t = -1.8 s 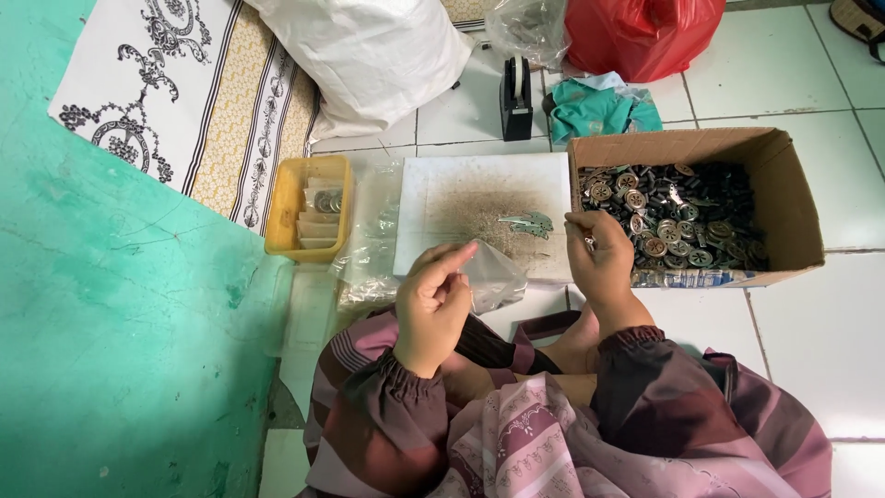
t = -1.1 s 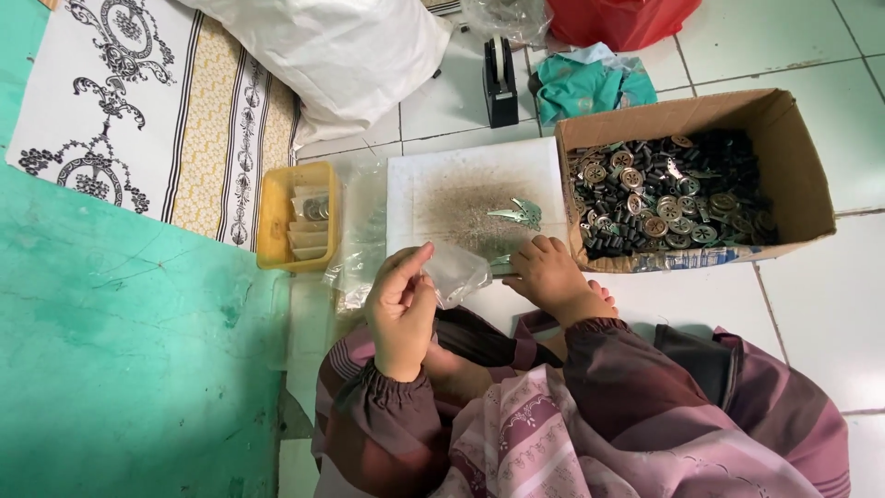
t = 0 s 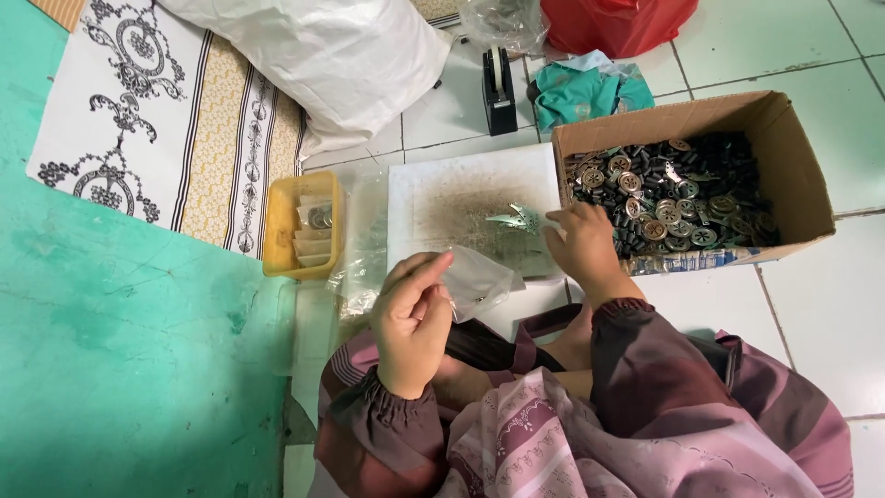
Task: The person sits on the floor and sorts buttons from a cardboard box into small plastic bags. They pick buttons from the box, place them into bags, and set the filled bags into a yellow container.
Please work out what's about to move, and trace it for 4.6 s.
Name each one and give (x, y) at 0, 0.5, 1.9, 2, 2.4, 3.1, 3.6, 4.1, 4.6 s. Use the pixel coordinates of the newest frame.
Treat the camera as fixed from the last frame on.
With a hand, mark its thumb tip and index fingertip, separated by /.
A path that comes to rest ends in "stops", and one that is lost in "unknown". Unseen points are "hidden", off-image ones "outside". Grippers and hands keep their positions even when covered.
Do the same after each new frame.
small clear plastic bag: (478, 284) (483, 284) (491, 290) (491, 286) (491, 299) (465, 272) (488, 288) (482, 290) (479, 310)
bunch of thin silver metal clips: (517, 219) (511, 221) (511, 228) (512, 224) (512, 223) (511, 224) (508, 225) (510, 229) (484, 301)
left hand: (434, 294)/(443, 260) (445, 292)/(456, 257) (451, 291)/(467, 260) (452, 292)/(467, 261) (458, 298)/(470, 268) (427, 289)/(440, 255) (446, 294)/(460, 260) stops
right hand: (547, 227)/(549, 216) (523, 229)/(529, 226) (529, 238)/(536, 235) (530, 237)/(537, 237) (532, 235)/(526, 230) (538, 234)/(541, 226) (514, 240)/(524, 225) (532, 221)/(529, 221) (490, 277)/(492, 271)

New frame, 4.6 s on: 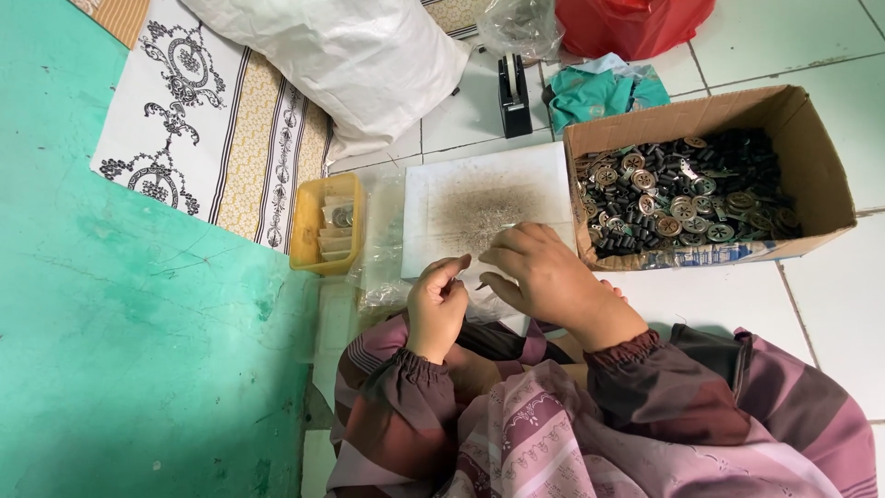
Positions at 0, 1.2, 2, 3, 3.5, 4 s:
small clear plastic bag: (484, 300) (484, 282) (475, 288) (462, 318) (468, 317) (486, 331)
thin silver metal clip: hidden (511, 237) hidden (520, 249) (515, 256) hidden
left hand: (455, 285)/(466, 256) (457, 288)/(465, 256) (446, 282)/(453, 250) (429, 320)/(438, 288) (442, 314)/(449, 285) (459, 314)/(478, 295)
right hand: (491, 266)/(493, 260) (524, 240)/(532, 237) (506, 245)/(506, 247) (531, 270)/(528, 257) (542, 261)/(521, 260) (485, 351)/(485, 331)

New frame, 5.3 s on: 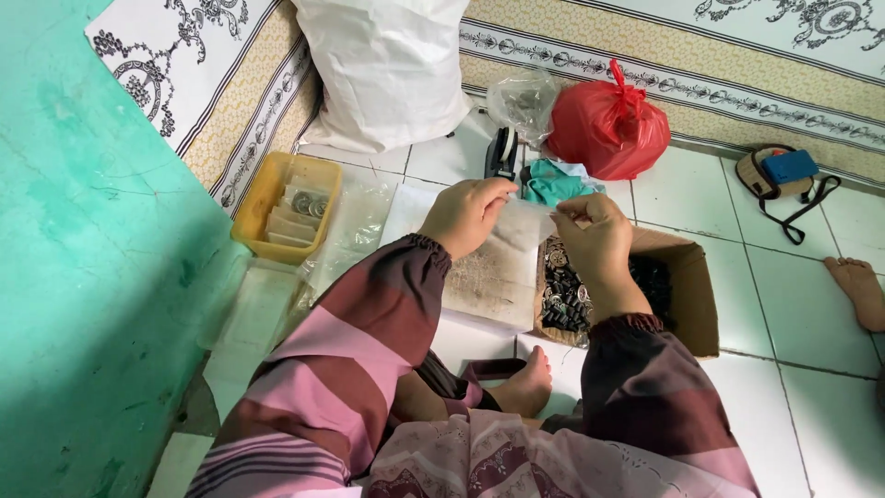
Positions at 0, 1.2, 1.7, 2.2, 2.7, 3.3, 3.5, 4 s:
small clear plastic bag: (520, 228) (496, 278) (495, 277) (500, 282) (501, 282) (501, 281) (497, 280) (494, 301)
left hand: (498, 205)/(511, 191) (474, 322)/(471, 319) (472, 316)/(468, 318) (482, 312)/(474, 309) (478, 301)/(483, 269) (482, 307)/(479, 302) (481, 312)/(477, 308) (476, 318)/(471, 323)
right hand: (554, 221)/(560, 209) (514, 334)/(512, 316) (510, 329)/(509, 321) (515, 321)/(519, 309) (512, 308)/(528, 291) (496, 325)/(502, 306) (500, 321)/(503, 312) (505, 326)/(509, 330)

